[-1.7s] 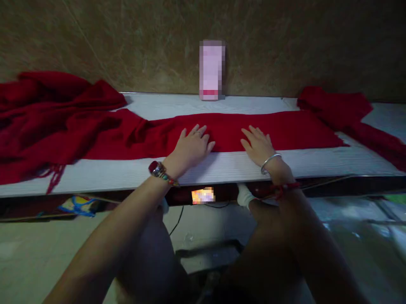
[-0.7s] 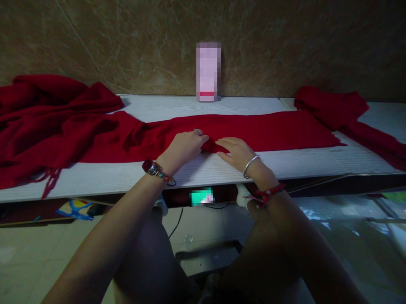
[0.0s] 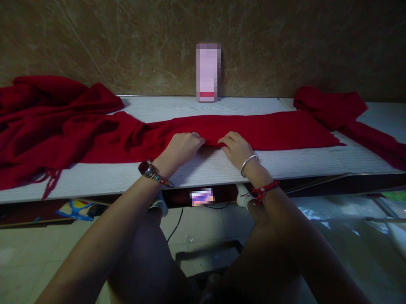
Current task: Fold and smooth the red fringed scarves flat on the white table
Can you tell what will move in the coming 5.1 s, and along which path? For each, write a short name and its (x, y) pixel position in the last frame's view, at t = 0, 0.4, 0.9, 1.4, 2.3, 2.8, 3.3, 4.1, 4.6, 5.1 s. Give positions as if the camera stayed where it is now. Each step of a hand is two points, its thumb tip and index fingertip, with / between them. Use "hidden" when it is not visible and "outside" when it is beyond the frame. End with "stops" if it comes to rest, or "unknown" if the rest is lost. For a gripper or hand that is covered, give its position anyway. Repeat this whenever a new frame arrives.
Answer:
long red fringed scarf: (160, 140) (160, 141) (160, 141) (161, 141) (161, 140) (159, 138) (160, 138) (155, 142) (150, 141) (169, 144)
left hand: (195, 142)/(200, 145) (204, 144)/(206, 142) (202, 147)/(207, 148) (211, 150)/(211, 150) (211, 150)/(207, 136) (215, 134)/(209, 121) (201, 126)/(198, 116) (200, 128)/(198, 131) (190, 133)/(191, 134) (179, 113)/(184, 115)
right hand: (223, 144)/(214, 145) (222, 144)/(216, 145) (238, 146)/(230, 148) (255, 147)/(243, 147) (218, 147)/(216, 135) (233, 146)/(230, 135) (234, 146)/(230, 135) (207, 146)/(204, 137) stops

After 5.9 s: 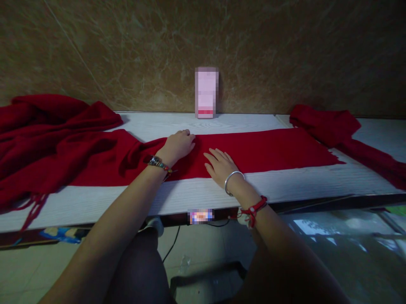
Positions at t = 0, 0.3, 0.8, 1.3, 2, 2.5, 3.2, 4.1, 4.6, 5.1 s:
long red fringed scarf: (149, 154) (154, 156) (153, 158) (154, 159) (153, 159) (154, 159) (158, 159) (156, 159) (155, 157) (151, 157)
left hand: (193, 144)/(193, 141) (194, 146)/(187, 142) (202, 149)/(191, 139) (205, 151)/(192, 138) (205, 151)/(192, 138) (207, 145)/(202, 132) unknown
right hand: (206, 164)/(203, 154) (207, 164)/(203, 154) (211, 144)/(208, 136) (229, 141)/(225, 135) (219, 157)/(214, 147) (227, 151)/(224, 140) (285, 142)/(284, 137) (293, 132)/(291, 128) (254, 149)/(248, 140) (230, 165)/(223, 155)

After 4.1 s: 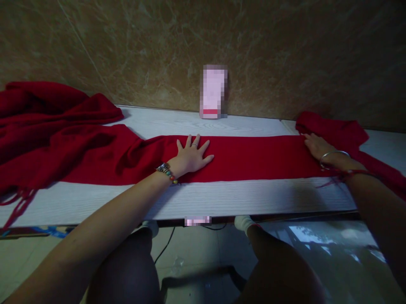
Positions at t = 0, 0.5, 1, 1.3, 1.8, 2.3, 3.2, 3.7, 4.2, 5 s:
long red fringed scarf: (155, 156) (155, 155) (151, 155) (143, 153) (126, 151) (130, 151) (130, 153) (130, 152) (126, 149) (150, 168)
right hand: (300, 139)/(297, 135) (259, 154)/(253, 144) (232, 170)/(226, 158) (235, 167)/(228, 155) (258, 163)/(261, 153) (256, 166)/(258, 155) (206, 183)/(197, 178) (205, 175)/(199, 176) (201, 178)/(202, 185) (200, 178)/(200, 185)

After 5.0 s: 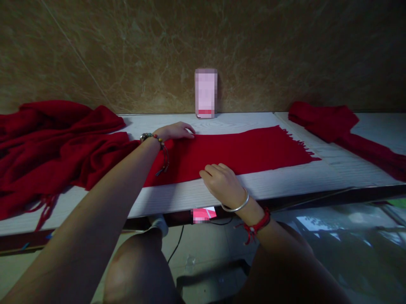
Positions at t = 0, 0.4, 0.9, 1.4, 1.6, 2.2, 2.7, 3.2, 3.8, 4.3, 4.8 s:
long red fringed scarf: (155, 169) (156, 170) (157, 169) (180, 157) (196, 164) (191, 164) (193, 162) (190, 163) (192, 180) (156, 178) (130, 162)
left hand: (194, 138)/(194, 135) (194, 136)/(194, 133) (194, 134)/(194, 132) (219, 104)/(223, 100) (248, 94)/(253, 89) (271, 123)/(277, 120) (285, 107)/(290, 102) (275, 127)/(279, 124) (256, 139)/(251, 131) (189, 160)/(192, 153) unknown
right hand: (203, 173)/(203, 180) (203, 174)/(203, 180) (205, 170)/(204, 178) (264, 139)/(250, 138) (308, 128)/(293, 126) (323, 152)/(311, 151) (345, 146)/(329, 142) (323, 161)/(310, 158) (289, 132)/(284, 124) (262, 146)/(259, 139) (241, 146)/(237, 137)

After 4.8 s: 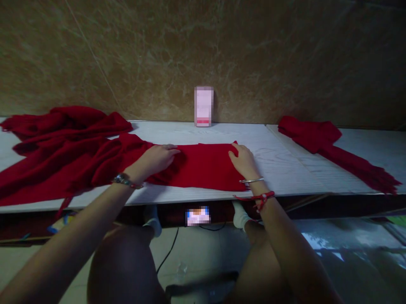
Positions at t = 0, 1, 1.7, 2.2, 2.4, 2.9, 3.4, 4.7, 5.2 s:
long red fringed scarf: (133, 159) (140, 165) (142, 164) (143, 166) (144, 165) stops
right hand: (230, 151)/(228, 144) (240, 151)/(234, 142) (230, 163)/(222, 154) (235, 186)/(228, 165) (245, 183)/(237, 163) (254, 167)/(237, 160) (245, 187)/(236, 172) (249, 171)/(246, 158) (226, 150)/(221, 142)

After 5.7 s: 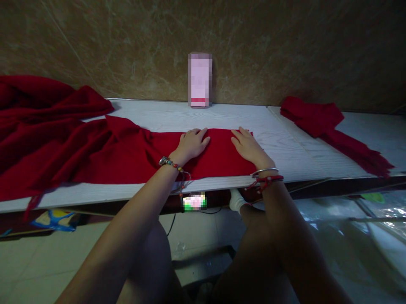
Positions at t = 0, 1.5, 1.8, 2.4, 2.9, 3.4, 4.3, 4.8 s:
left hand: (208, 137)/(206, 130) (216, 143)/(216, 133) (216, 146)/(215, 133) unknown
right hand: (232, 139)/(230, 131) (249, 139)/(241, 126) (225, 146)/(224, 136) (251, 143)/(248, 132) (236, 146)/(232, 136) (241, 136)/(237, 125) (229, 149)/(226, 139) (235, 149)/(231, 139)

